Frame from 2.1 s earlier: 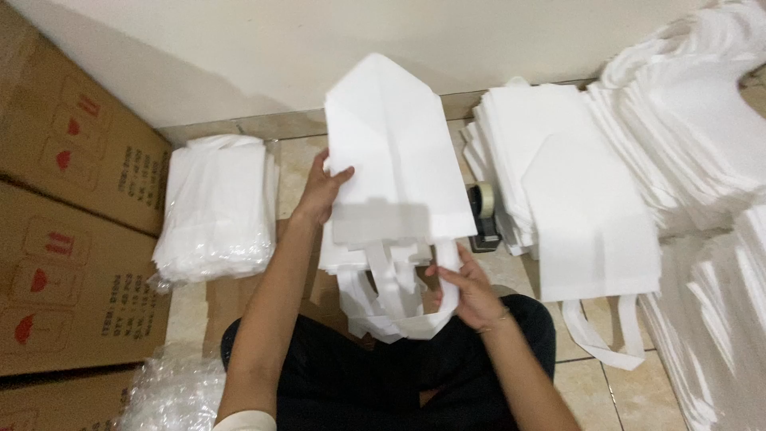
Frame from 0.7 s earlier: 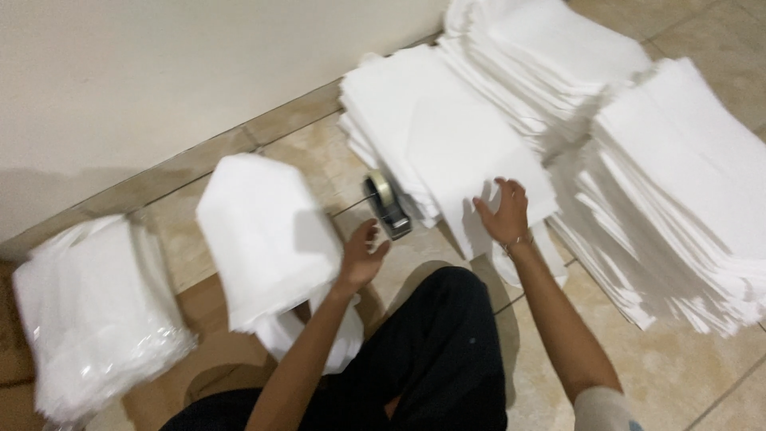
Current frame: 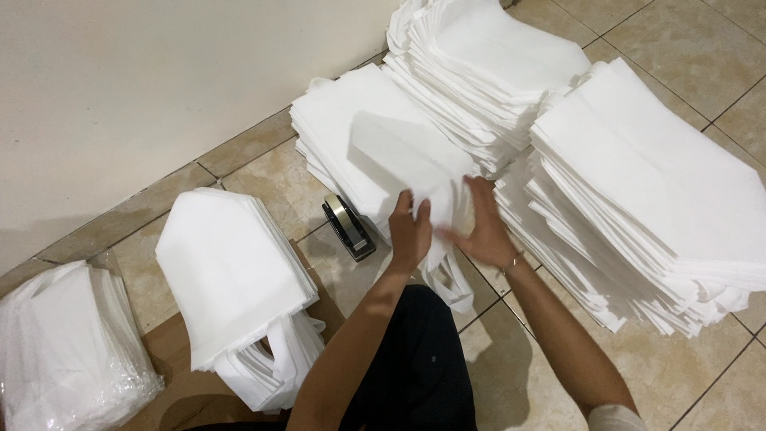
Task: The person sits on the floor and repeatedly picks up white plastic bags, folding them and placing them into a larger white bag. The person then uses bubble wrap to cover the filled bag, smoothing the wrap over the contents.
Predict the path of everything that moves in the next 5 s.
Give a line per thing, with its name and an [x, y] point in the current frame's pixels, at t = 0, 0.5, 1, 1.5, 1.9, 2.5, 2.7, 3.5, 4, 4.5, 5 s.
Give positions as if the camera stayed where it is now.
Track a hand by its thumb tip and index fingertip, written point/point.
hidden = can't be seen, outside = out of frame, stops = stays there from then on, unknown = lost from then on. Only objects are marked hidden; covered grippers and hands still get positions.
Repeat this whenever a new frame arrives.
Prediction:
white tote bag: [409, 162] [391, 207] [226, 232] [216, 272] stops
white tote bag: [341, 110] [341, 110] [341, 110] [341, 110] [341, 110] [341, 110] [341, 110] [341, 110] [385, 113] [372, 138] [200, 140]
left hand: [423, 199]/[418, 192] [356, 201]/[326, 179] [193, 293]/[172, 272] [192, 308]/[170, 294] [197, 305]/[185, 292] [313, 225]/[304, 213] [361, 203]/[346, 192] [371, 188]/[362, 183] [387, 179]/[368, 148] [271, 150]/[252, 126] [126, 156]/[116, 147]
right hand: [435, 228]/[464, 174] [440, 210]/[430, 172] [310, 224]/[291, 225] [283, 364]/[289, 332] [297, 356]/[298, 332] [409, 171]/[421, 158] [425, 162]/[448, 146] [397, 185]/[410, 165] [435, 116]/[434, 104] [407, 138]/[409, 65] [381, 215]/[333, 204]

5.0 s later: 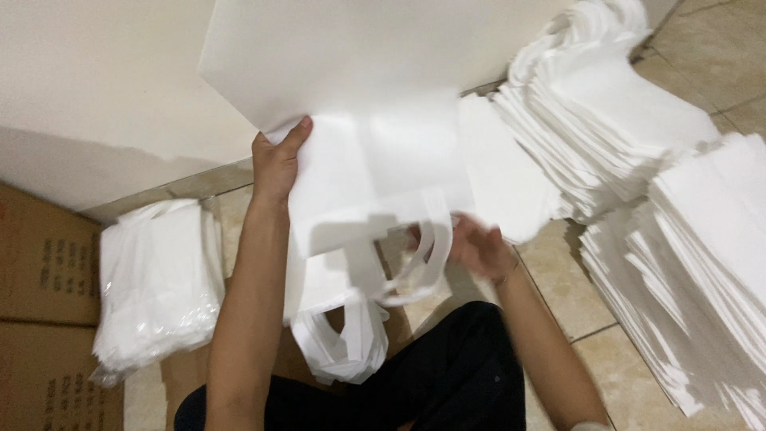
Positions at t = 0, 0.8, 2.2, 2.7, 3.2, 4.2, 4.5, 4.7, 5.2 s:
white tote bag: [359, 120] [304, 237] [329, 245] [329, 245] [329, 245] [329, 245] [329, 245] [329, 245] hidden
white tote bag: [505, 168] [505, 168] [505, 168] [505, 168] [489, 159] [415, 90] [403, 129] [362, 155] [309, 231]
left hand: [308, 118]/[298, 109] [280, 283]/[260, 264] [287, 250]/[261, 242] [464, 227]/[449, 216] [465, 207]/[457, 204] [472, 168]/[476, 151] [357, 65]/[376, 35] [295, 171]/[247, 167] [258, 268]/[283, 271]
right hand: [498, 224]/[447, 204] [355, 321]/[361, 299] [390, 241]/[395, 230] [513, 216]/[544, 209] [523, 216]/[534, 216] [472, 197]/[497, 101] [455, 187]/[451, 189] [439, 179]/[433, 173] [356, 282]/[363, 275]

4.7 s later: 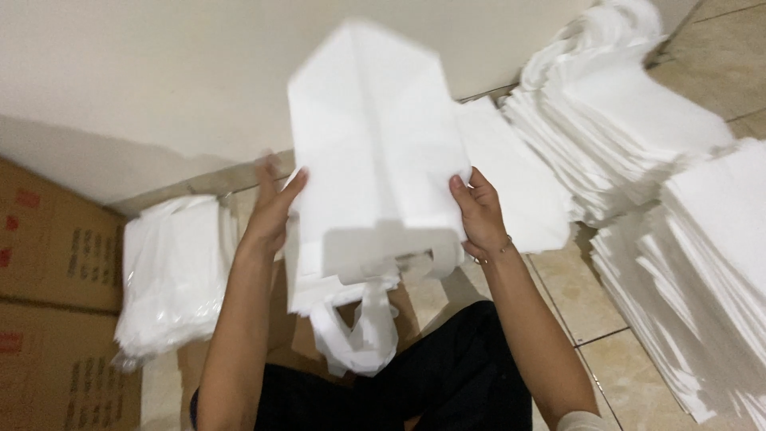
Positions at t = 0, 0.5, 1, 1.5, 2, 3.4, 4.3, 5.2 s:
white tote bag: [377, 150] [325, 224] [327, 228] [329, 230] [329, 230] hidden hidden hidden
white tote bag: [517, 174] [517, 174] [517, 174] [517, 174] [517, 174] [340, 223] [336, 220] [366, 174]
left hand: [312, 163]/[266, 159] [272, 260]/[295, 263] [299, 281]/[287, 263] [302, 264]/[289, 247] [429, 204]/[410, 208] [334, 255]/[316, 238] [361, 285]/[350, 266] [295, 246]/[265, 248]
right hand: [452, 175]/[446, 168] [367, 275]/[374, 269] [370, 294]/[396, 263] [416, 280]/[418, 263] [518, 192]/[542, 176] [392, 297]/[398, 250] [368, 260]/[378, 235] [444, 146]/[438, 150]

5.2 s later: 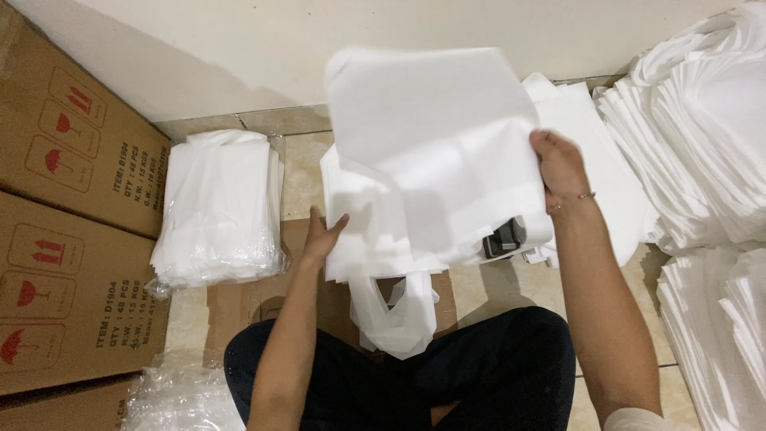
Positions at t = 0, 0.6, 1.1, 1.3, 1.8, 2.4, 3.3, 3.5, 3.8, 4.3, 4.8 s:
white tote bag: [437, 150] [417, 194] [379, 165] [383, 201] [386, 205] [386, 205] [386, 205] [386, 205] hidden hidden hidden
white tote bag: [598, 162] [598, 162] [598, 162] [598, 162] [598, 162] [598, 162] [641, 152] [633, 126] [635, 144] [394, 185] [377, 202]
left hand: [349, 213]/[313, 208] [335, 181]/[370, 197] [347, 168]/[330, 142] [350, 208]/[332, 191] [354, 210]/[340, 192] [545, 230]/[520, 215] [565, 195]/[580, 209] [624, 125]/[600, 96] [542, 94]/[606, 3] [294, 119]/[332, 87] [341, 234]/[333, 211]
right hand: [536, 135]/[526, 138] [482, 204]/[478, 207] [437, 271]/[433, 247] [416, 295]/[417, 284] [432, 298]/[435, 293] [612, 230]/[637, 231] [618, 194]/[633, 209] [616, 229]/[624, 237] outside [504, 258]/[508, 234] [442, 239]/[409, 253]

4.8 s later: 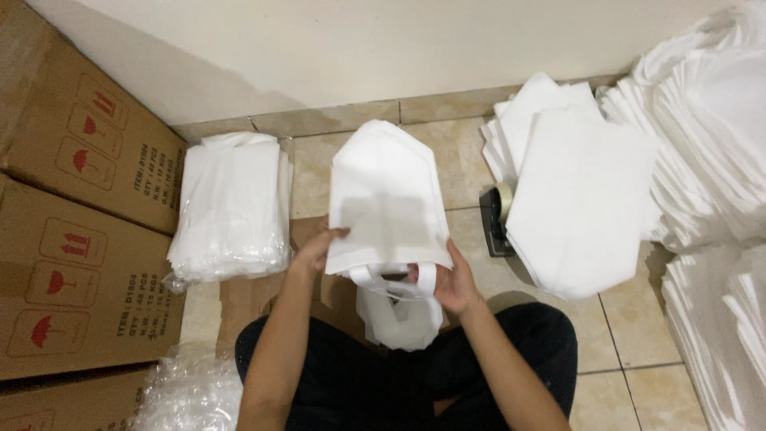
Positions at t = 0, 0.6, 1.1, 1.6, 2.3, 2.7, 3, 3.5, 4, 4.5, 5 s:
white tote bag: [385, 204] [386, 202] [415, 206] [415, 206] [415, 206] [415, 206] hidden hidden hidden hidden hidden
white tote bag: [582, 201] [582, 201] [582, 201] [571, 205] [649, 124] [565, 140] [412, 141] [385, 204] stops
left hand: [351, 234]/[343, 213] [354, 227]/[328, 209] [446, 232]/[437, 209] [527, 230]/[502, 218] [636, 97]/[646, 114] [544, 44]/[519, 12] [372, 192]/[366, 176] [352, 231]/[340, 216] [352, 223]/[340, 208] [403, 222]/[398, 204] [525, 233]/[502, 217]
right hand: [448, 240]/[416, 254] [422, 302]/[432, 282] [588, 250]/[606, 244] [612, 251]/[627, 254] [702, 173]/outside [631, 195]/[626, 190] [474, 218]/[466, 208] [417, 298]/[429, 275] [427, 310]/[435, 288] [514, 258]/[522, 251] [610, 255]/[630, 251]

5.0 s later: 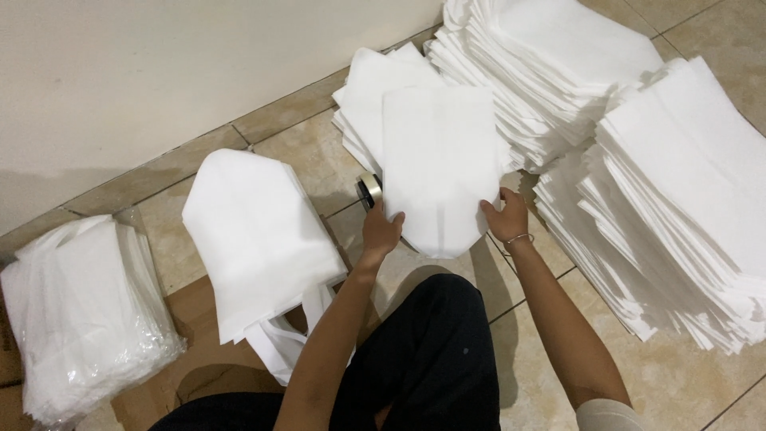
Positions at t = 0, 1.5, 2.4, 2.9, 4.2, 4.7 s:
white tote bag: [439, 168] [212, 182] [239, 247] [241, 247] [260, 237] [270, 237]
left hand: [403, 211]/[381, 202] [206, 239]/[196, 225] [225, 267]/[211, 260] [224, 269]/[208, 263] [229, 262]/[219, 248] [239, 271]/[221, 261]
right hand: [483, 201]/[499, 189] [329, 224]/[324, 215] [324, 324]/[327, 308] [329, 254]/[344, 246] [348, 247]/[353, 237] [338, 246]/[343, 234]

